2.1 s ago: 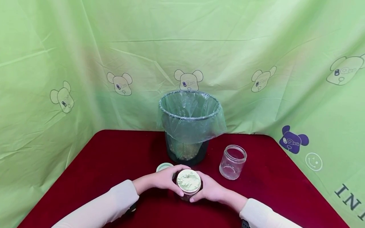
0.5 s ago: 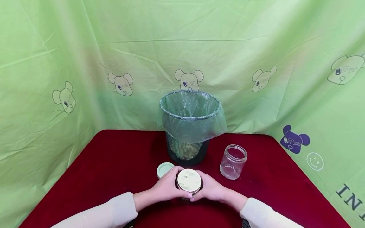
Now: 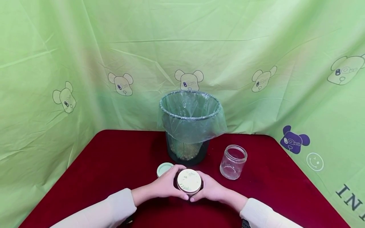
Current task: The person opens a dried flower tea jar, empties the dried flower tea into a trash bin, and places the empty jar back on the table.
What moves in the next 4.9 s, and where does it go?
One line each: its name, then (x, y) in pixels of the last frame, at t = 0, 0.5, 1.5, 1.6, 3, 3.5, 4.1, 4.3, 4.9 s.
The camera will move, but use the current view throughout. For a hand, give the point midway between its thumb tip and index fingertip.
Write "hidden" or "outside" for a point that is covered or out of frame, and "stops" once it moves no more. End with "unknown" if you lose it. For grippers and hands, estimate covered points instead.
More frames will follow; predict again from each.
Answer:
gold metal jar lid: (189, 180) (188, 180) (189, 180) (189, 180) (184, 170) (169, 160) (158, 154) (157, 154) (153, 155)
left hand: (191, 184) (192, 182) (194, 184) (194, 184) (190, 174) (174, 163) (161, 156) (160, 155) (156, 157)

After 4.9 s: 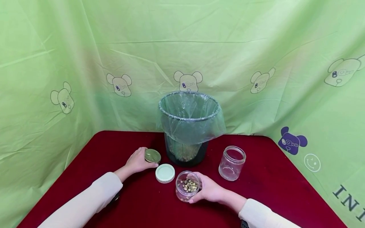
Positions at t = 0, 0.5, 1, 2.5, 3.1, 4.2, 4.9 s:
small clear plastic flower tea jar: (188, 186) (188, 186) (188, 186) (188, 186) (188, 186) (194, 182) (221, 149)
left hand: (155, 158) (153, 162) (152, 163) (152, 122) (166, 104) unknown
right hand: (191, 190) (192, 189) (192, 190) (191, 189) (192, 190) (197, 185) (226, 151)

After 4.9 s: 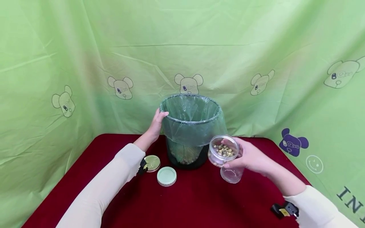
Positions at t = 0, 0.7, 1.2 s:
small clear plastic flower tea jar: (223, 151) (238, 112) (228, 90)
right hand: (227, 153) (243, 115) (232, 96)

